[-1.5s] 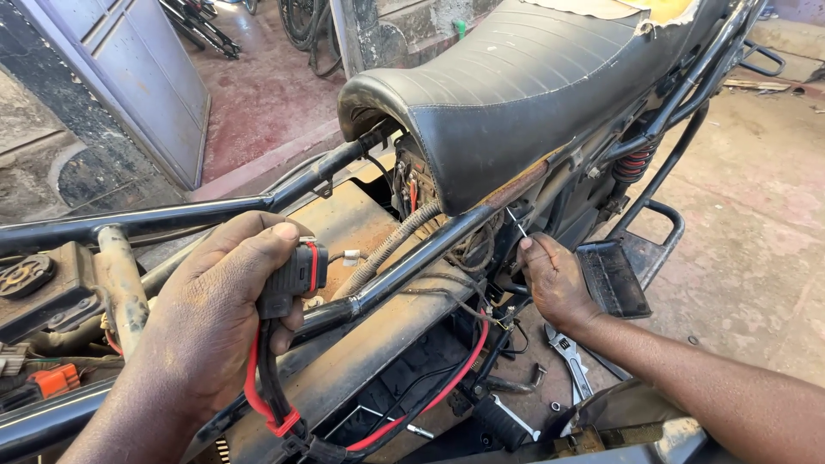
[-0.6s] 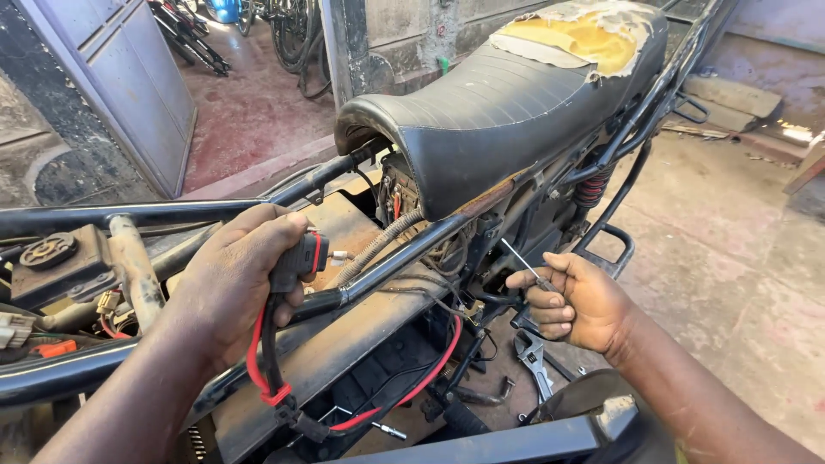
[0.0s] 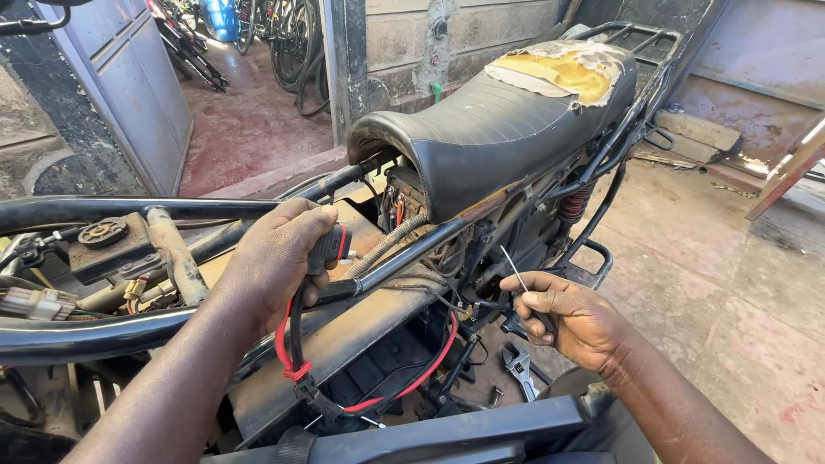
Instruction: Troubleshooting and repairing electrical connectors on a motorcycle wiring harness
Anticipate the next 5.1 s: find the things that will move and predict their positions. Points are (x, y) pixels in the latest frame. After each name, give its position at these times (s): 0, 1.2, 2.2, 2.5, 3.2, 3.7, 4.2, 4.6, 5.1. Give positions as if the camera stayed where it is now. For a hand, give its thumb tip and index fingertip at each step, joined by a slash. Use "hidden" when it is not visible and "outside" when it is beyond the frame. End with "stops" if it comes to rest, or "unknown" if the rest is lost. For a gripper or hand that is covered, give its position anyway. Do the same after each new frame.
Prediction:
small screwdriver with black handle: (530, 294) (504, 262) (491, 246) (491, 245) (490, 249) (548, 284) (542, 287) (520, 275) (506, 262)
left hand: (333, 215)/(341, 227) (336, 212)/(343, 223) (337, 213)/(342, 231) (331, 216)/(347, 243) (335, 216)/(347, 241) (339, 216)/(341, 236) (340, 218)/(345, 231) stops
right hand: (531, 299)/(508, 283) (498, 262)/(489, 255) (486, 241)/(484, 265) (489, 242)/(489, 269) (483, 249)/(482, 267) (553, 278)/(529, 283) (543, 279)/(522, 280) (516, 273)/(501, 268) (502, 263)/(491, 257)

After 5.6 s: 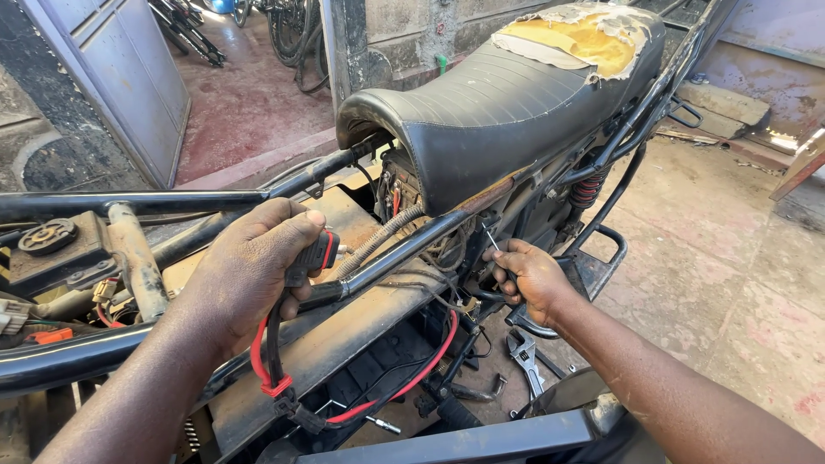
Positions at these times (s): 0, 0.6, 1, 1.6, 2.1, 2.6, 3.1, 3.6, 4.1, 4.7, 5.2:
small screwdriver with black handle: (503, 259) (496, 241) (509, 294) (507, 312) (511, 300) (518, 276) (511, 262) (499, 246) (496, 242) stops
right hand: (497, 257)/(488, 255) (494, 240)/(506, 270) (514, 300)/(496, 285) (520, 314)/(494, 299) (513, 298)/(496, 294) (513, 268)/(504, 267) (506, 255)/(497, 255) (498, 241)/(492, 248) (494, 239)/(485, 255) (487, 235)/(488, 245) (486, 237)/(489, 255)

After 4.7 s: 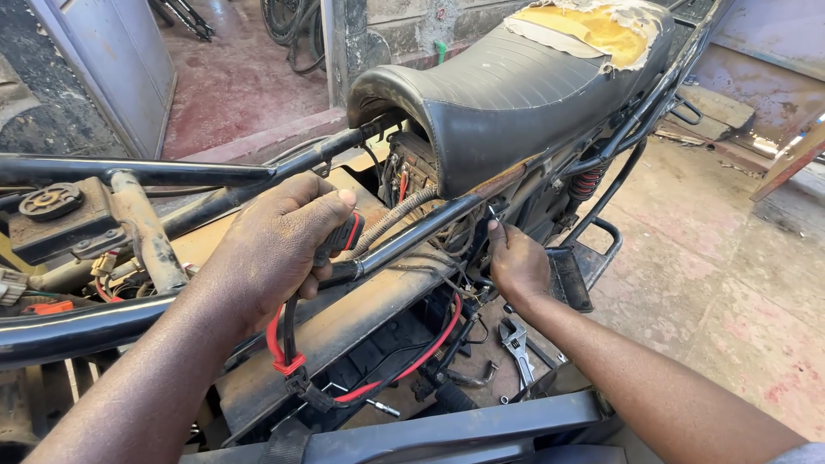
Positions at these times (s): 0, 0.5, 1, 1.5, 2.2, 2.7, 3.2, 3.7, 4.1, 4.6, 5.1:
black and red electrical connector with cables: (343, 235) (344, 236) (319, 218) (306, 209) (312, 215) (317, 217) (322, 211) (326, 215) (336, 224) (340, 224) (332, 219)
small screwdriver with black handle: (498, 223) (501, 227) (509, 264) (404, 266) (401, 270) (401, 269) (397, 272) (402, 275) (399, 274) (398, 276) (411, 277)
left hand: (347, 203)/(352, 215) (349, 198)/(344, 223) (316, 175)/(328, 193) (293, 164)/(323, 181) (302, 170)/(330, 187) (309, 176)/(336, 188) (366, 248)/(334, 200) (365, 255)/(337, 205) (365, 263)/(347, 219) (358, 256)/(347, 217) (370, 257)/(349, 212)
right hand: (496, 221)/(495, 232) (495, 223)/(496, 242) (512, 286)/(494, 276) (404, 282)/(374, 256) (401, 271)/(354, 262) (399, 273)/(362, 256) (395, 280)/(367, 242) (397, 281)/(360, 251) (405, 291)/(379, 248) (402, 303)/(385, 255) (419, 278)/(378, 256)

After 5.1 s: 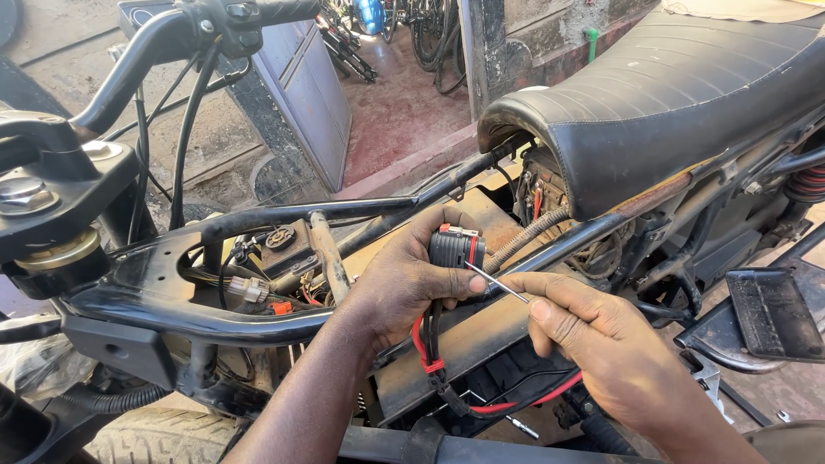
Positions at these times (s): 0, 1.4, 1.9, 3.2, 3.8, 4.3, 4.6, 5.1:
black and red electrical connector with cables: (455, 250) (470, 264) (471, 257) (475, 271) (481, 258) (487, 256) (488, 257) (403, 277)
small screwdriver with black handle: (531, 304) (525, 317) (530, 313) (533, 317) (532, 306) (574, 301) (574, 285) (519, 323)
left hand: (488, 285)/(471, 244) (495, 302)/(488, 262) (499, 296)/(483, 254) (506, 319)/(490, 273) (481, 285)/(487, 249) (483, 290)/(482, 223) (491, 299)/(492, 219) (409, 233)/(418, 244)
right hand: (537, 306)/(500, 281) (519, 322)/(481, 306) (528, 314)/(498, 320) (524, 321)/(485, 306) (528, 309)/(507, 317) (569, 307)/(547, 323) (571, 291)/(530, 271) (520, 332)/(488, 300)

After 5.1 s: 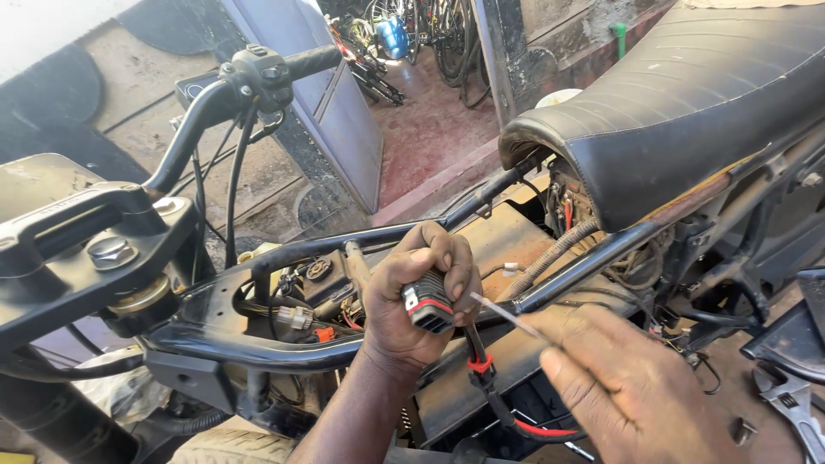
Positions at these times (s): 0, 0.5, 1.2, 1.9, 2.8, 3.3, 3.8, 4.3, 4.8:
black and red electrical connector with cables: (428, 303) (406, 317) (422, 317) (452, 313) (466, 356) (435, 314) (441, 314) (452, 318) (451, 333)
small screwdriver with black handle: (549, 342) (504, 405) (499, 399) (515, 391) (576, 398) (549, 384) (519, 392) (524, 385) (550, 387)
left hand: (431, 261)/(441, 271) (411, 277)/(427, 279) (409, 237)/(433, 295) (447, 245)/(461, 287) (505, 295)/(487, 342) (428, 241)/(440, 289) (436, 248)/(447, 289) (456, 251)/(458, 292) (479, 269)/(462, 312)
right hand: (550, 352)/(517, 319) (499, 418)/(475, 355) (494, 411)/(474, 349) (510, 403)/(493, 333) (567, 405)/(493, 381) (535, 394)/(489, 342) (507, 407)/(484, 332) (518, 407)/(484, 335) (531, 399)/(470, 361)

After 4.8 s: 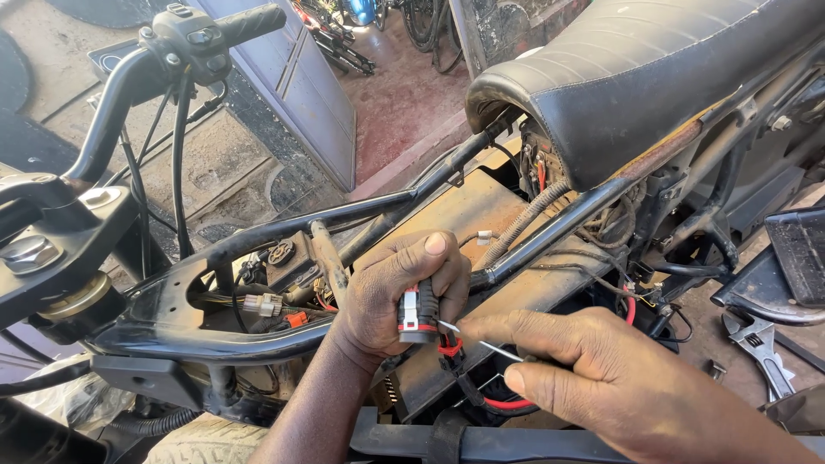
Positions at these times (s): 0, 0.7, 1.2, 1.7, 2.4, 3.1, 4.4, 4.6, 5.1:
black and red electrical connector with cables: (418, 313) (477, 271) (461, 282) (437, 263) (436, 289) (437, 288) (443, 284) stops
small screwdriver with black handle: (523, 361) outside outside outside (522, 341) (515, 328) (499, 339) (494, 332) (519, 314)
left hand: (442, 242)/(429, 290) (498, 272)/(491, 264) (478, 249)/(460, 259) (447, 224)/(430, 239) (462, 258)/(436, 249) (466, 256)/(441, 251) (464, 253)/(438, 250) (462, 251)/(437, 248) (469, 270)/(448, 264)
right hand: (503, 375)/(440, 340) outside outside (786, 349)/(753, 332) (522, 347)/(501, 354) (523, 328)/(483, 327) (494, 348)/(471, 299) (492, 343)/(471, 294) (518, 325)/(478, 295)

